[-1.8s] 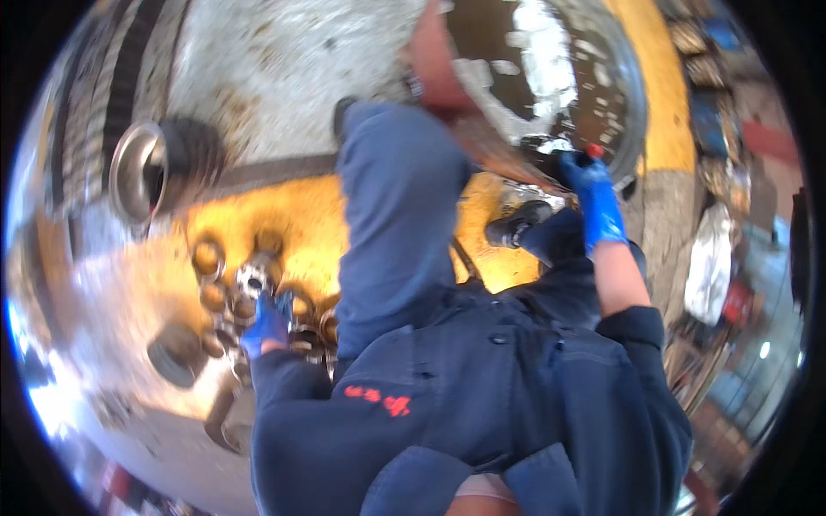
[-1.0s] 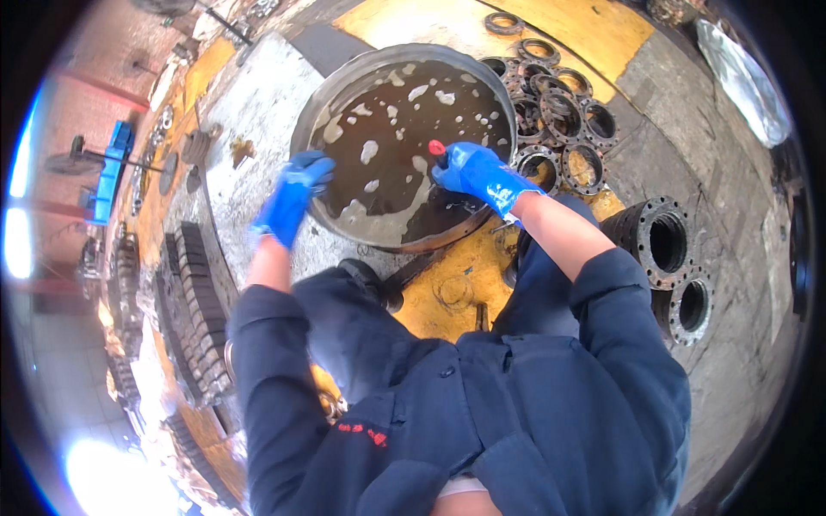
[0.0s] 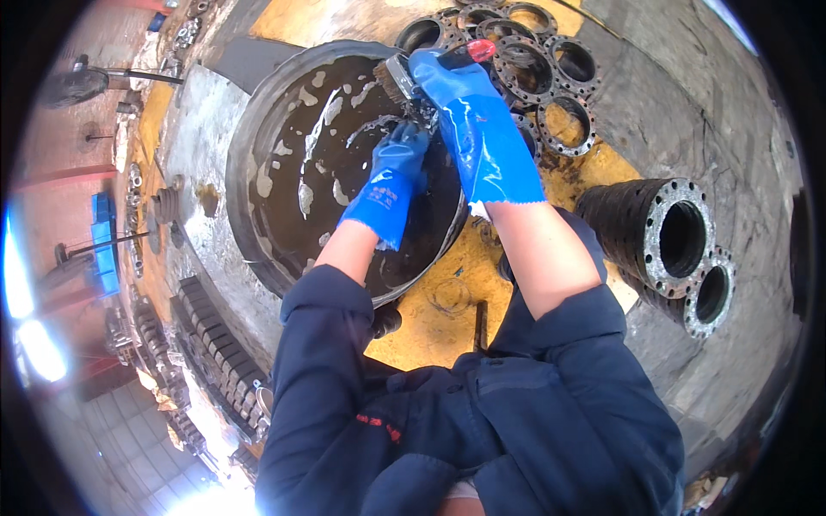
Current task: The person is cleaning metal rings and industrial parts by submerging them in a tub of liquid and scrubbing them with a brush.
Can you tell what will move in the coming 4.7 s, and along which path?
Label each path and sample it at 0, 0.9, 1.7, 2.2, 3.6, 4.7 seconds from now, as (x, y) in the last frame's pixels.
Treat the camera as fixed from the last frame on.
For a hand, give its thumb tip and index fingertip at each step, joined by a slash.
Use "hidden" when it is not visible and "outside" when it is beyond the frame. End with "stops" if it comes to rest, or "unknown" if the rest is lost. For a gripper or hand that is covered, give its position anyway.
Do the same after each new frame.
brush with red-tipped black handle: (432, 67) (421, 58) (421, 55) (415, 66) (372, 173) (312, 250)
flanged metal hub with bolt holes: (418, 116) hidden (426, 166) (415, 170) (331, 253) (317, 273)
left hand: (424, 167)/(420, 129) (419, 141)/(415, 116) (429, 200)/(435, 177) (430, 193)/(428, 180) (319, 244)/(321, 233) (328, 279)/(322, 258)
right hand: (416, 55)/(413, 67) (392, 57)/(388, 71) (405, 44)/(403, 53) (393, 58)/(395, 67) (356, 193)/(364, 186) (305, 251)/(309, 256)

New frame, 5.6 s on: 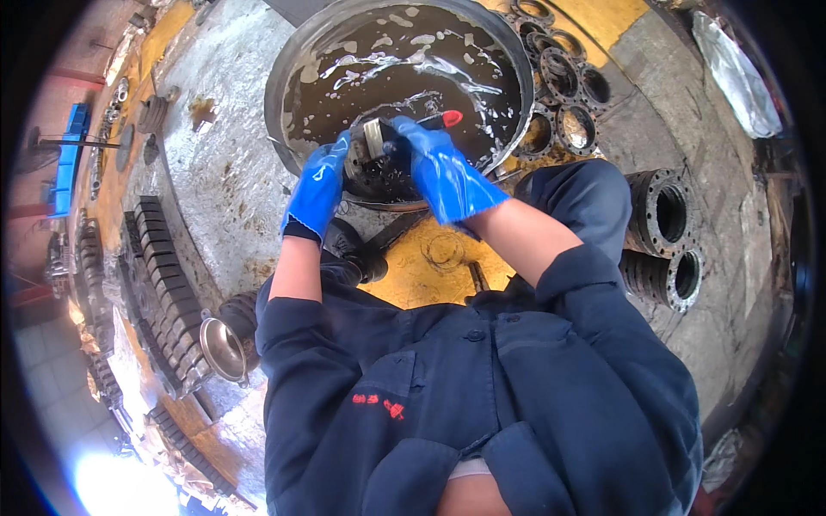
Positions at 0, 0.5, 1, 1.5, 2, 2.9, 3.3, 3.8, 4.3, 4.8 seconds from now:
brush with red-tipped black handle: (404, 132) (407, 153) (380, 158) (391, 179) (377, 134) (403, 125) (395, 122) (394, 140) (407, 128) (398, 141)
left hand: (350, 156)/(346, 139) (343, 153)/(344, 142) (347, 142)/(349, 147) (347, 140)/(352, 147) (346, 143)/(347, 146) (321, 157)/(324, 130) (326, 153)/(329, 129) (323, 165)/(339, 139) (324, 166)/(335, 142) (321, 164)/(329, 145)
right hand: (395, 120)/(381, 128) (395, 158)/(405, 161) (374, 160)/(379, 148) (381, 174)/(369, 163) (360, 154)/(374, 154) (396, 124)/(404, 139) (382, 120)/(385, 133) (379, 133)/(391, 132) (395, 120)/(407, 136) (383, 143)/(398, 142)

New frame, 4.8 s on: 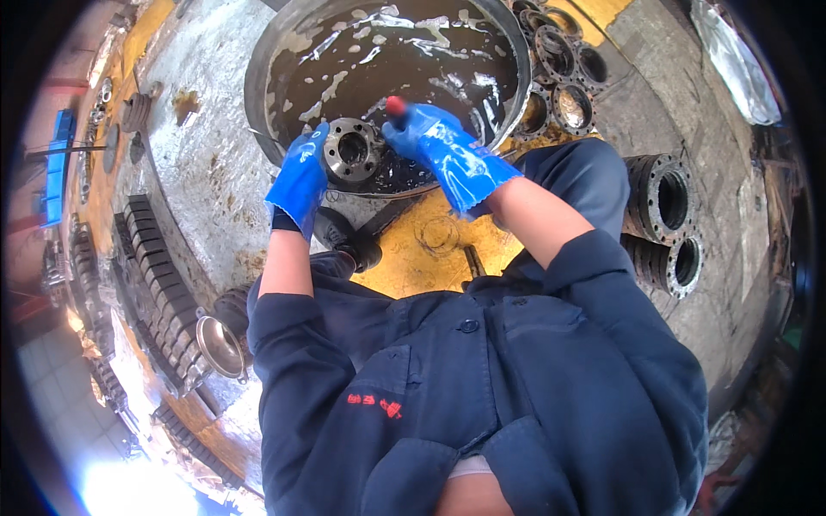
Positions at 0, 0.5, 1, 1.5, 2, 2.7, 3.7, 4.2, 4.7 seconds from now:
brush with red-tipped black handle: (399, 123) (404, 115) (360, 133) (389, 152) (390, 123) (396, 128) (385, 165) (415, 115) (386, 111)
left hand: (317, 147)/(326, 127) (327, 136)/(337, 120) (336, 128)/(344, 124) (341, 121)/(345, 126) (337, 123)/(346, 125) (330, 120)/(337, 121) (337, 128)/(343, 121) (367, 145)/(359, 126) (371, 160)/(357, 139)
right hand: (383, 125)/(399, 123) (386, 111)/(389, 121) (353, 142)/(367, 136) (366, 157)/(362, 142) (382, 127)/(382, 141) (390, 115)/(383, 122) (368, 166)/(363, 149) (403, 126)/(402, 131) (376, 114)/(374, 122)

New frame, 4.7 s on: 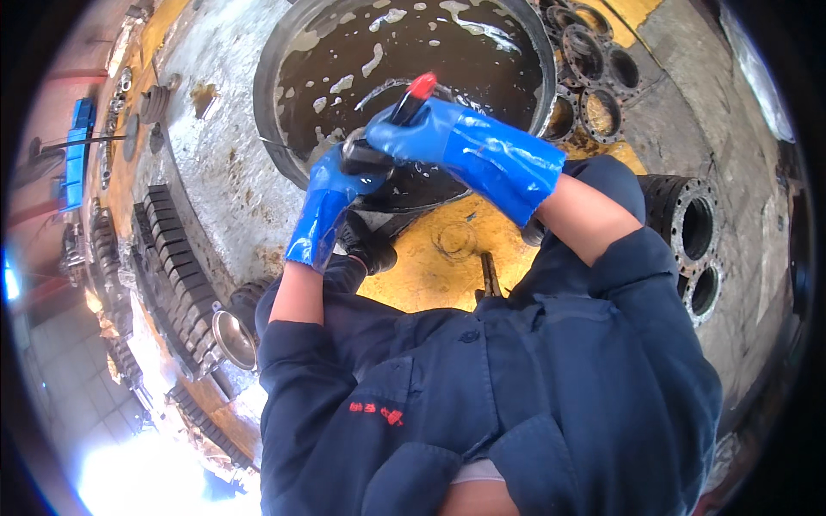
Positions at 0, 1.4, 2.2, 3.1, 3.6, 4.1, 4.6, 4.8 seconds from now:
brush with red-tipped black handle: (390, 126) (390, 104) (416, 92) (367, 129) (392, 120) (417, 96) (398, 98) (380, 94)
left hand: (379, 172)/(366, 148) (373, 183)/(365, 140) (366, 179)/(354, 136) (367, 178)/(359, 151) (376, 180)/(365, 149) (372, 179)/(362, 146) (363, 184)/(351, 148) (368, 183)/(365, 145)
right hand: (379, 130)/(378, 137) (377, 115)/(387, 126) (403, 98)/(405, 103) (359, 138)/(362, 134) (385, 122)/(384, 128) (409, 106)/(422, 106) (361, 107)/(368, 112) (363, 107)/(368, 113)

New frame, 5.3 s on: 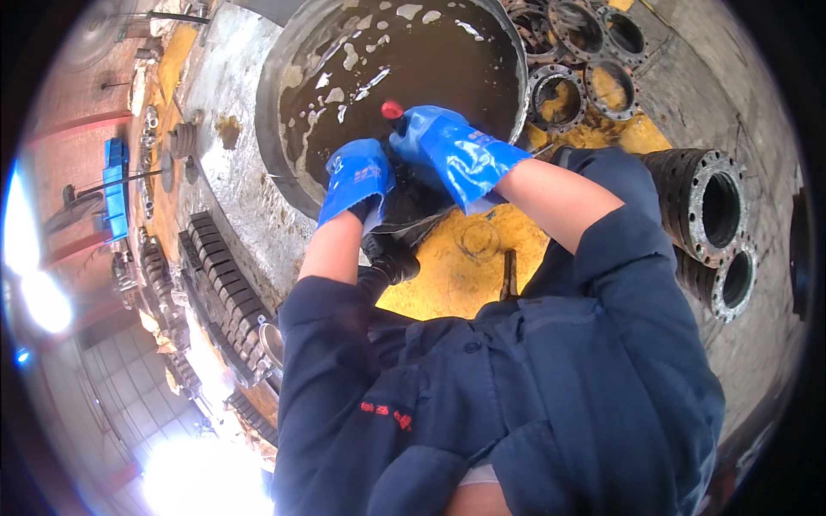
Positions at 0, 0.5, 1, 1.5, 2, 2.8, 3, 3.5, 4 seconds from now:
brush with red-tipped black handle: (400, 126) (346, 154) (365, 128) (326, 141) (390, 118) (392, 117) (337, 155) (334, 145) (395, 120)
flanged metal hub with bolt holes: (361, 182) (354, 189) (370, 178) (367, 184) (380, 166) (372, 175) (359, 191) (359, 183) hidden
left hand: (386, 174)/(377, 159) (371, 201)/(363, 181) (376, 197)/(363, 169) (367, 206)/(348, 174) (378, 181)/(367, 160) (376, 198)/(367, 169) (369, 201)/(356, 174) (368, 199)/(348, 168) (386, 171)/(377, 160)
right hand: (393, 139)/(407, 135) (334, 170)/(343, 165) (353, 144)/(357, 148) (320, 161)/(333, 158) (398, 131)/(405, 121) (379, 126)/(398, 119) (329, 166)/(337, 161) (328, 155)/(335, 150) (404, 125)/(415, 115)

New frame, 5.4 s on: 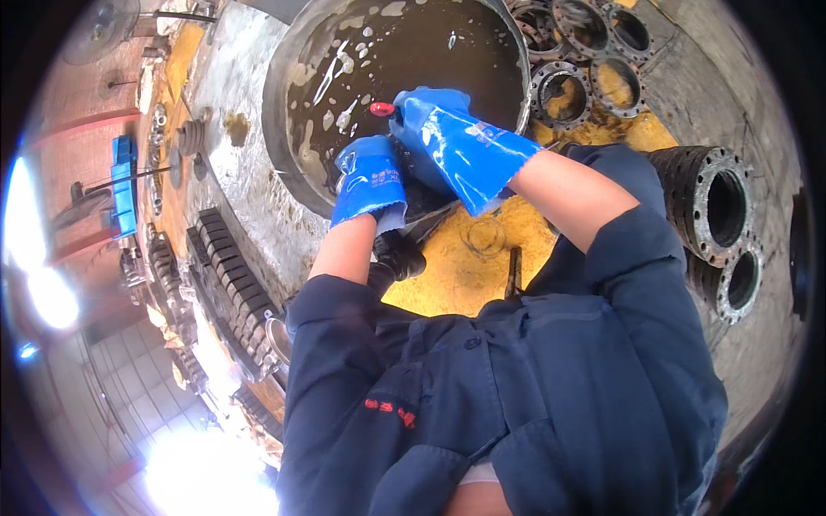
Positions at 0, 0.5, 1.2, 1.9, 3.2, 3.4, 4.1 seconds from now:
brush with red-tipped black handle: (396, 114) (348, 152) (397, 115) (368, 118) (402, 103) (422, 99) (380, 81)
flanged metal hub with bolt holes: hidden (360, 189) (381, 167) (379, 169) (371, 171) (383, 168) (357, 137)
left hand: (388, 161)/(387, 153) (366, 201)/(350, 176) (378, 189)/(363, 153) (377, 189)/(360, 171) (359, 174)/(374, 162) (351, 181)/(355, 150) (312, 116)/(359, 110)
right hand: (397, 126)/(407, 119) (335, 159)/(349, 159) (388, 130)/(402, 129) (355, 125)/(359, 131) (392, 113)/(405, 113) (403, 121)/(410, 117) (361, 90)/(364, 102)

